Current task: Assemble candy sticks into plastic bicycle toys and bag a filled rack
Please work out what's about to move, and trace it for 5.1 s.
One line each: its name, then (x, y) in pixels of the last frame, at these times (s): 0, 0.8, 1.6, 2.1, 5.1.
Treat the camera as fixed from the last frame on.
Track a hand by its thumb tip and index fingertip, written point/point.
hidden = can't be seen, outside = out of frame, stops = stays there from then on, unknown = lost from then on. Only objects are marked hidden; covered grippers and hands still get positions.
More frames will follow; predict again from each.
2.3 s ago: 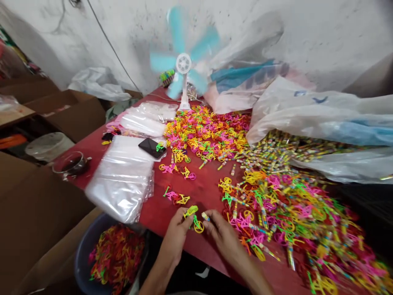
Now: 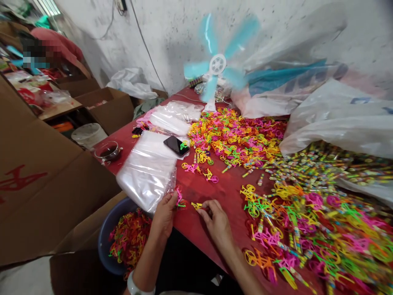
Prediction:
pink and red toy bicycle: (179, 197) (196, 202) (206, 202) (207, 205) hidden
wrapped candy stick: (227, 169) (225, 175) (215, 208) (212, 208) hidden
yellow and red toy bicycle: (197, 206) (208, 173) stops
left hand: (181, 191)/(182, 195) (199, 199)/(198, 202) (207, 204)/(207, 208) (204, 205)/(206, 210) (186, 228)/(182, 224)
right hand: (200, 208)/(200, 211) (224, 176)/(223, 173) (217, 211)/(211, 207) (215, 210)/(208, 208) (277, 257)/(270, 241)

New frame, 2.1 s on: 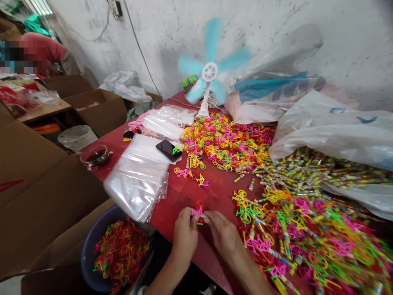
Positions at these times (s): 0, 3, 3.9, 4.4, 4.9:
pink and red toy bicycle: (198, 213) hidden (278, 234) (210, 223) (201, 228)
black plastic rack: hidden (214, 264) (232, 268) (230, 261) (229, 257)
left hand: (196, 213)/(198, 218) (177, 239)/(172, 235) (199, 251)/(204, 229) (203, 258)/(194, 230) (202, 243)/(201, 216)
right hand: (207, 218)/(200, 216) (269, 267)/(262, 250) (259, 232)/(261, 228) (196, 222)/(200, 222) (214, 225)/(207, 219)

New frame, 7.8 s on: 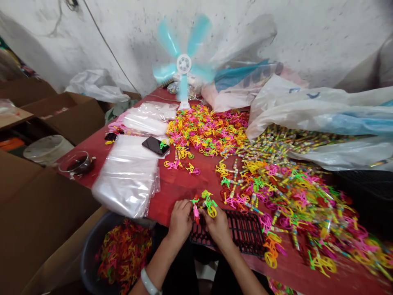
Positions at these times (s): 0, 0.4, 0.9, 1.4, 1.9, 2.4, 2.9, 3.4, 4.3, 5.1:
yellow and green toy bicycle: (209, 204) (209, 203) (209, 203) (212, 204) (212, 206) (219, 203) (224, 203) (224, 218) (214, 212) (207, 221)
left hand: (192, 209)/(196, 211) (192, 207)/(197, 187) (191, 201)/(200, 198) (189, 205)/(193, 201) (190, 210)/(196, 212) (193, 210)/(197, 212) (192, 211)/(199, 210) (199, 200)/(210, 201) (198, 197)/(203, 202) (194, 202)/(200, 200)
right hand: (201, 208)/(199, 206) (201, 207)/(200, 206) (201, 207)/(200, 206) (201, 207)/(200, 206) (200, 209)/(201, 211) (204, 203)/(203, 198) (209, 204)/(207, 201) (203, 217)/(203, 215) (199, 215)/(198, 209) (197, 219)/(196, 222)

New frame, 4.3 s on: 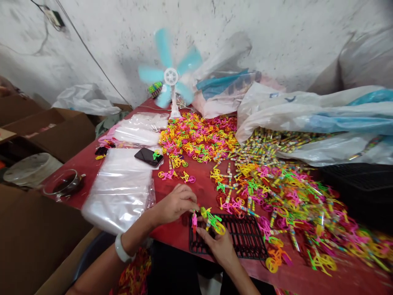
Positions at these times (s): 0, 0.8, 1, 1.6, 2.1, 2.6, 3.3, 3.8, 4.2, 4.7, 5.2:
yellow and green toy bicycle: (213, 221) (206, 232) (208, 229) (222, 227) (224, 221) (212, 219) (211, 220) (208, 228) (208, 216) (207, 216) (198, 213)
black plastic rack: (228, 235) (228, 235) (228, 235) (228, 235) (228, 235) (227, 237) (227, 236) (228, 240) (228, 245) (228, 241) (227, 237)
left hand: (195, 208)/(200, 213) (191, 214)/(197, 211) (193, 214)/(199, 211) (215, 212)/(218, 215) (185, 201)/(191, 195) (189, 216)/(197, 215) (187, 216)/(195, 220) (189, 217)/(196, 217) (185, 218)/(196, 214) (185, 220)/(196, 213) (184, 222)/(195, 211)
right hand: (197, 227)/(196, 220) (196, 231)/(195, 235) (196, 231)/(195, 228) (212, 232)/(205, 232) (212, 223)/(211, 220) (203, 220)/(202, 218) (202, 220)/(202, 220) (199, 227)/(197, 223) (201, 217)/(199, 215) (205, 220)/(198, 216) (203, 216)/(193, 212)

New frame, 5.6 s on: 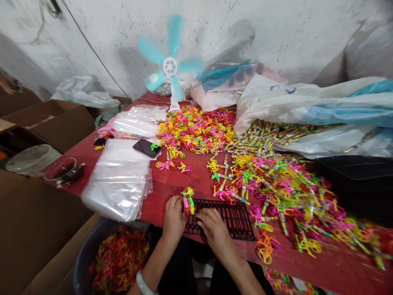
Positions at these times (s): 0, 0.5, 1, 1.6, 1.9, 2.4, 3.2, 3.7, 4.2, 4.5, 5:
black plastic rack: (219, 219) (218, 218) (220, 220) (222, 223) (222, 223) (222, 223) (222, 223) (220, 224) (228, 222) (229, 222) (225, 226)
pink, orange and yellow toy bicycle: (227, 194) (227, 194) (230, 210) (199, 242) (199, 248) (195, 238) (188, 239) stops
pink toy bicycle with candy stick: hidden hidden hidden (220, 195) (220, 195) (220, 195) (219, 192) (226, 201) (204, 240) (201, 240) (192, 238)
left hand: (178, 211)/(186, 198) (178, 207)/(183, 195) (187, 222)/(185, 205) (185, 234)/(192, 221) (188, 233)/(191, 230) (182, 226)/(191, 218) (202, 202)/(201, 187) (198, 196)/(200, 185) (197, 198)/(199, 189) (197, 198)/(199, 189) (200, 205)/(198, 190)
right hand: (200, 219)/(193, 216) (240, 192)/(238, 195) (217, 217)/(224, 218) (191, 244)/(188, 244) (189, 247)/(191, 249) (193, 234)/(187, 229) (227, 189)/(218, 185) (222, 207)/(222, 205) (202, 237)/(196, 230) (202, 236)/(194, 229) (219, 199)/(212, 197)

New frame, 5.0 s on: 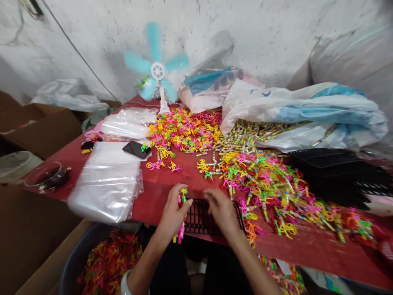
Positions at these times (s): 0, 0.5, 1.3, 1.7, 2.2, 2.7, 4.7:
black plastic rack: (212, 217) (208, 215) (213, 213) (213, 214) (206, 212) (202, 210) (202, 206)
green and red toy bicycle: (209, 175) (206, 182) (194, 199) (190, 203) (183, 195) stops
yellow toy bicycle with candy stick: (203, 166) (197, 172) (198, 184) (198, 184) (197, 185) (201, 179) (178, 224)
left hand: (189, 200)/(187, 187) (182, 189)/(184, 183) (185, 190)/(188, 185) (193, 193)/(193, 190) (184, 191)/(186, 194) (184, 186)/(186, 187) (185, 199)/(175, 180)
right hand: (207, 194)/(201, 193) (207, 185)/(207, 190) (191, 206)/(186, 202) (192, 208)/(183, 201) (202, 183)/(203, 186) (204, 187)/(203, 186) (236, 226)/(233, 221)

